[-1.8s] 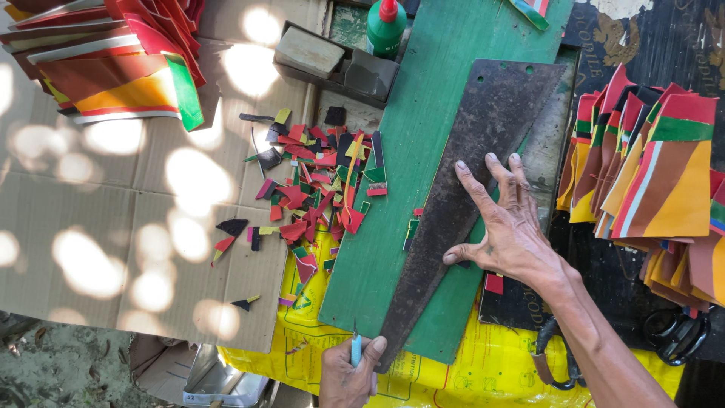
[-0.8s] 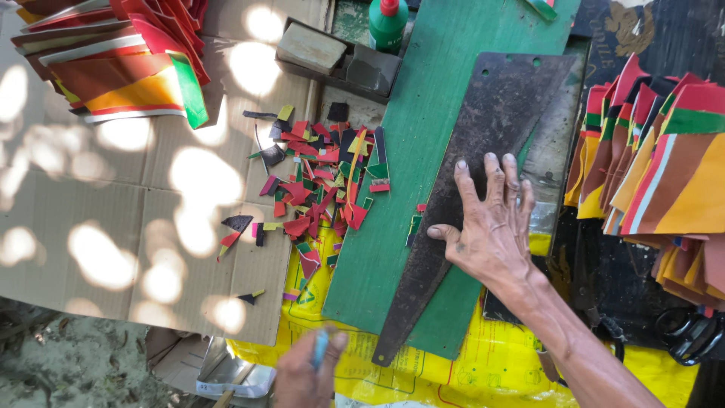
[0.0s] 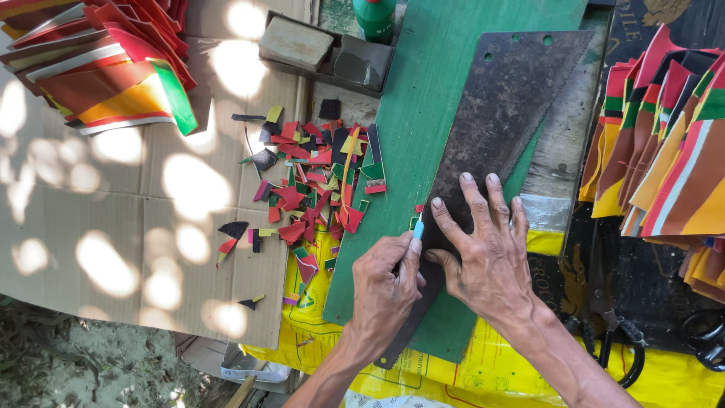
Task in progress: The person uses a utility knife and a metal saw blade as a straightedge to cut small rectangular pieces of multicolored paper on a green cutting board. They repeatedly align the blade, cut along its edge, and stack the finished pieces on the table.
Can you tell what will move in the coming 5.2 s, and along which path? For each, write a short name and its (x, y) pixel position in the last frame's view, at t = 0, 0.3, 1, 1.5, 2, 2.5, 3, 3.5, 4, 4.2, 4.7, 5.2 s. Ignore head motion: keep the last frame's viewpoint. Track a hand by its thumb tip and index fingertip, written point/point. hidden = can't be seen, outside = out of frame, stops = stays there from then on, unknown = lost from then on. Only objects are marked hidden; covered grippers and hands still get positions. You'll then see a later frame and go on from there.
light blue utility knife: (417, 233) (416, 234) (412, 247) (400, 286) (413, 240) (417, 234) (413, 253) (400, 287) (414, 239) (417, 232) (418, 232) (388, 242)
left hand: (420, 246)/(421, 235) (415, 243)/(415, 238) (411, 257)/(412, 249) (398, 303)/(398, 289) (412, 254)/(415, 234) (415, 246)/(418, 233) (409, 265)/(417, 242) (398, 300)/(404, 276) (413, 248)/(416, 235) (414, 244)/(417, 232) (413, 260)/(418, 244) (403, 254)/(395, 248)

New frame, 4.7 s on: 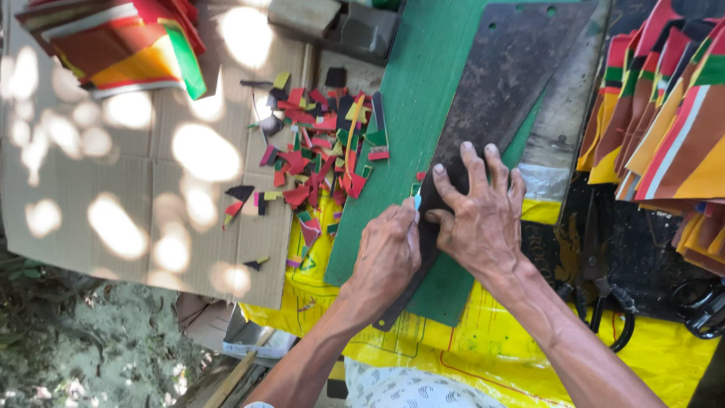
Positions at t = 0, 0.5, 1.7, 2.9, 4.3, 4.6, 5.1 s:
metal saw blade: (473, 139) (469, 135) (396, 109) (409, 107) (393, 96) (393, 92) (400, 102)
light blue utility knife: (416, 204) (386, 212) (159, 257) (302, 240) (298, 237) (299, 239) (293, 236)
multicolored paper piece with black and green end: hidden hidden (436, 165) (723, 101) stops
left hand: (410, 231)/(415, 215) (400, 223)/(393, 218) (205, 252)/(192, 259) (316, 257)/(315, 244) (318, 248)/(318, 238) (318, 250)/(316, 239) (311, 246)/(315, 237)
right hand: (433, 224)/(435, 177) (431, 216)/(434, 171) (449, 201)/(414, 182) outside outside outside outside

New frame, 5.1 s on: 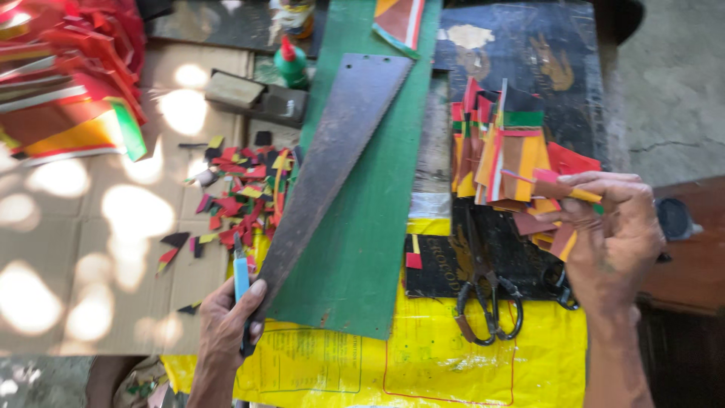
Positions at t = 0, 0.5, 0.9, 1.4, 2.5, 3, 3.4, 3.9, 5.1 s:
metal saw blade: (331, 164) (317, 156) (321, 154) (322, 154) (377, 187) (379, 176) stops
light blue utility knife: (241, 279) (225, 266) (224, 255) (232, 259) (324, 331) stops
multicolored paper piece with red end and blue stripe: (563, 188) (360, 234) (366, 232) (364, 234) hidden hidden hidden hidden hidden
small blue and red paper strip: hidden (327, 235) (336, 231) (335, 234) (340, 215) stops
left hand: (258, 286)/(261, 281) (244, 277)/(249, 278) (243, 264)/(251, 266) (252, 264)/(259, 266) (341, 329)/(344, 342) (343, 330)/(345, 343) (342, 330)/(344, 344) (343, 331)/(344, 347) (342, 332)/(344, 351)
right hand: (571, 202)/(586, 200) (383, 287)/(381, 255) (365, 296)/(370, 253) (359, 301)/(365, 260) (369, 215)/(373, 185) (362, 211)/(368, 182) stops

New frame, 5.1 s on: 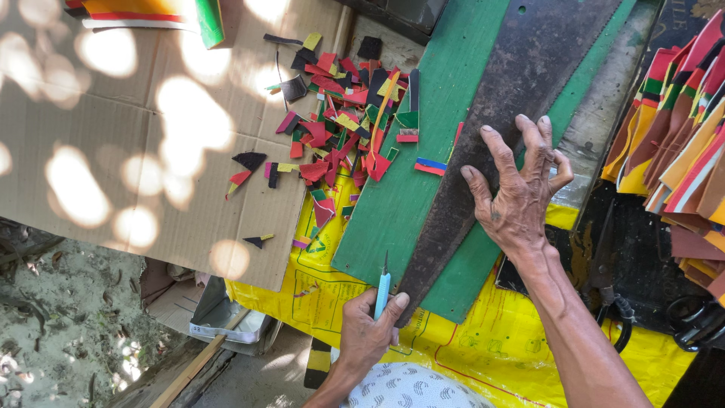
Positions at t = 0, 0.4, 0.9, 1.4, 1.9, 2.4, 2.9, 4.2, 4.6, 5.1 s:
metal saw blade: (502, 122) (503, 123) (505, 121) (512, 110) (510, 107) (510, 106) (510, 109) (509, 112) (514, 105) (510, 111)
light blue utility knife: (383, 295) (383, 295) (336, 245) (460, 137) (461, 133) (460, 133) (447, 173) (462, 135) (459, 138) (441, 185)
left hand: (404, 297)/(400, 312) (406, 297)/(399, 313) (348, 257)/(355, 247) (464, 144)/(465, 136) (464, 142)/(463, 135) (459, 144)/(457, 145) (444, 187)/(441, 182) (461, 140)/(462, 135) (454, 156)/(455, 154) (437, 202)/(442, 189)
right hand: (463, 171)/(485, 134) (464, 172)/(485, 131) (453, 194)/(484, 122) (474, 185)/(485, 116) (469, 187)/(481, 119) (466, 190)/(479, 119) (459, 190)/(479, 122) (465, 185)/(481, 119) (466, 186)/(482, 117) (462, 180)/(481, 115)

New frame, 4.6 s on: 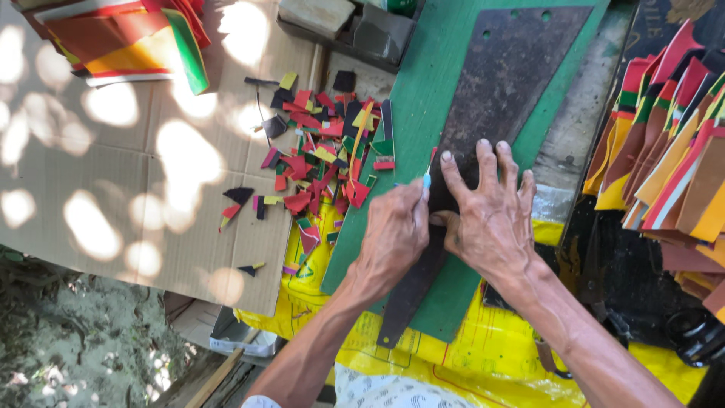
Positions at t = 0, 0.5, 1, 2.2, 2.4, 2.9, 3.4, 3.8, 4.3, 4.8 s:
metal saw blade: (477, 147) (473, 153) (466, 154) (465, 150) (463, 148) (462, 153) (464, 154) (472, 160) stops
light blue utility knife: (426, 182) (410, 228) (359, 135) (358, 69) (349, 63) (365, 92) (389, 161) (424, 177) (428, 176) (430, 182)
left hand: (422, 199)/(423, 198) (407, 245)/(412, 233) (360, 146)/(367, 146) (344, 83)/(344, 79) (348, 78)/(347, 75) (357, 89)/(358, 95) (387, 175)/(394, 160) (426, 187)/(430, 172) (428, 186)/(432, 175) (428, 193)/(430, 189)
right hand: (439, 226)/(447, 160) (434, 220)/(445, 158) (433, 220)/(440, 154) (427, 220)/(434, 154) (427, 222)/(434, 155) (427, 218)/(433, 153) (431, 218)/(439, 156) (441, 219)/(446, 155) stops

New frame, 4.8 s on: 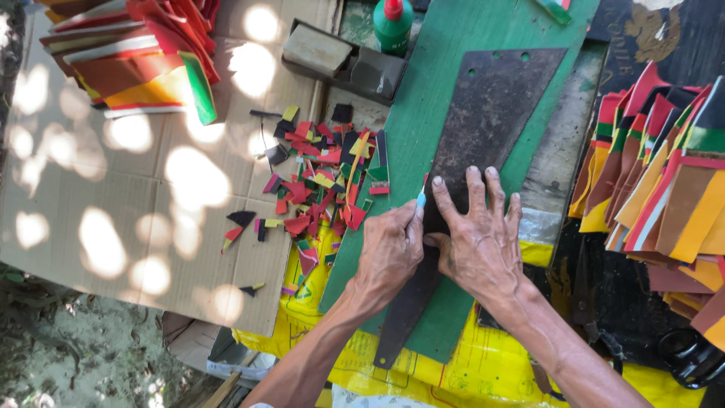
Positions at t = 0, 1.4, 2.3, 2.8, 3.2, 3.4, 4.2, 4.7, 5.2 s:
light blue utility knife: (420, 202) (409, 223) (422, 210) (408, 251) (388, 224) (350, 174) (421, 204) (408, 251) (407, 165)
left hand: (419, 212)/(421, 209) (408, 238)/(410, 229) (419, 220)/(420, 223) (405, 270)/(407, 268) (401, 234)/(387, 205) (371, 185)/(363, 163) (421, 213)/(422, 205) (408, 265)/(408, 261) (410, 177)/(404, 177)

